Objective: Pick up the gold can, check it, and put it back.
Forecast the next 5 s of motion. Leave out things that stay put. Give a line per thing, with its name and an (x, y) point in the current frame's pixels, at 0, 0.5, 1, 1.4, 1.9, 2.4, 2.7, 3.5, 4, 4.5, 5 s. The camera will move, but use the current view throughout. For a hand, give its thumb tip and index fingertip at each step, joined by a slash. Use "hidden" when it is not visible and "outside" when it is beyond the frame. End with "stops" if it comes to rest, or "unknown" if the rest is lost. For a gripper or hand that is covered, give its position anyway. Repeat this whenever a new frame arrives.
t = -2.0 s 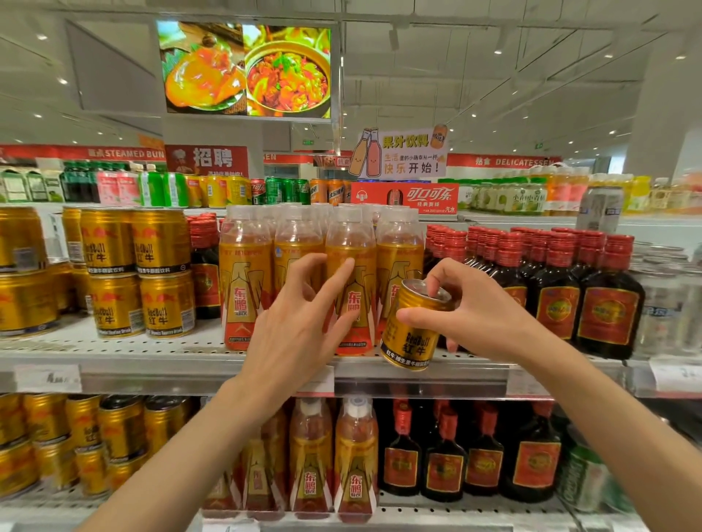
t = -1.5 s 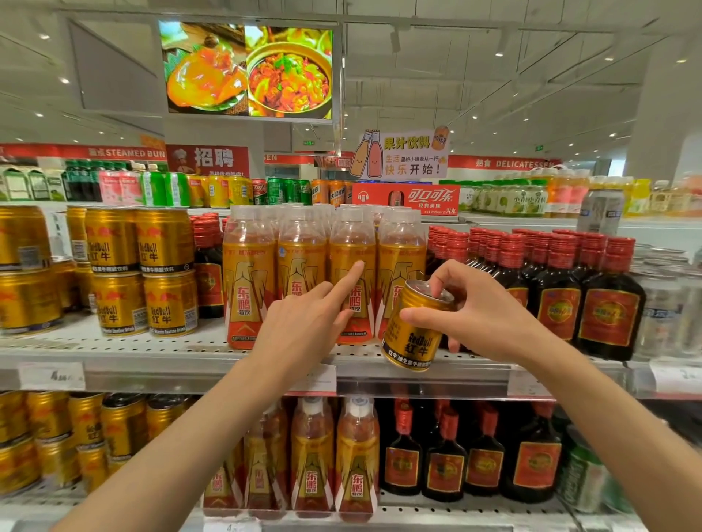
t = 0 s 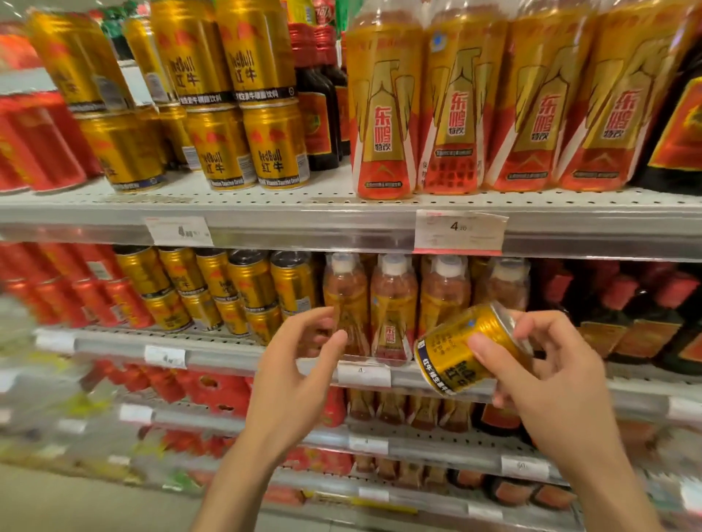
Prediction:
gold Red Bull can: (469, 349) (280, 361) (96, 330) (2, 222) (90, 131) (135, 147) (139, 145) stops
left hand: (342, 334)/(338, 311) (168, 336)/(182, 319) (41, 309)/(64, 292) (16, 218)/(24, 194) (67, 183)/(80, 161) (71, 200)/(102, 191) (71, 199)/(99, 191) outside outside outside outside
right hand: (479, 345)/(513, 342) (266, 358)/(305, 362) (60, 324)/(118, 325) outside/(28, 196) (60, 120)/(89, 94) (116, 138)/(134, 111) (122, 140)/(140, 106) (5, 157)/(9, 151) outside outside outside

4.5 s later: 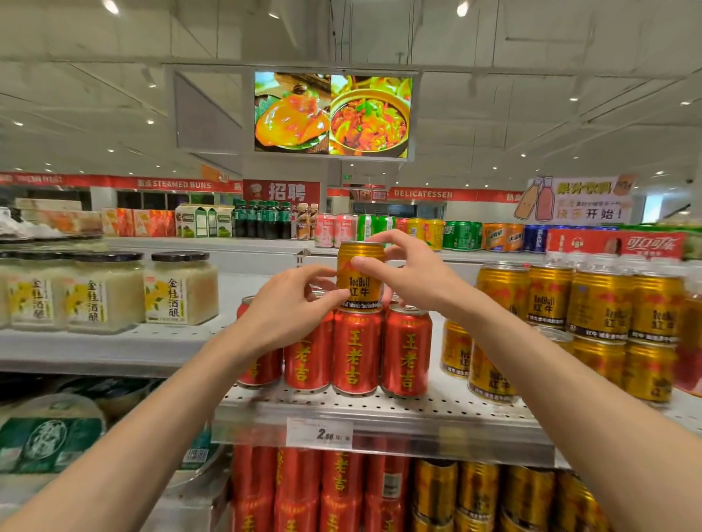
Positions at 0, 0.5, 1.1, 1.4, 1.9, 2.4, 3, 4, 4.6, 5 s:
gold Red Bull can: (360, 276) (403, 291) (608, 460) (666, 428) (613, 327) (556, 303) stops
left hand: (349, 287)/(344, 270) (386, 308)/(383, 279) (614, 481)/(590, 447) (679, 441)/(647, 409) (582, 352)/(565, 326) (530, 331)/(485, 280) (527, 325)/(484, 275) (525, 327)/(496, 295) (523, 329)/(494, 295) (549, 334)/(491, 296)
right hand: (355, 255)/(365, 241) (413, 271)/(422, 263) (666, 462)/(640, 438) outside/(696, 400) (648, 320)/(633, 289) (566, 288)/(562, 265) (558, 301)/(556, 262) (570, 309)/(567, 262) (607, 311)/(613, 263) (606, 314)/(619, 265)

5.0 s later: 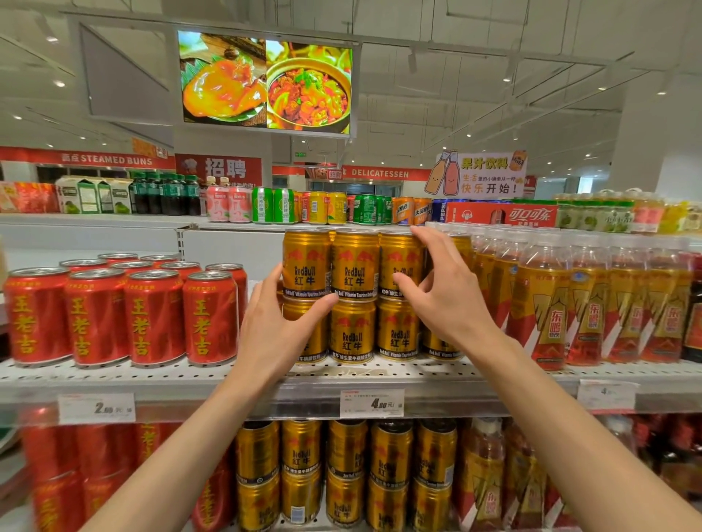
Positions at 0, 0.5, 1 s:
left hand: (333, 293)/(297, 260) (347, 292)/(292, 261) (313, 308)/(272, 266)
right hand: (395, 273)/(412, 226) (396, 272)/(412, 227) (392, 298)/(413, 253)

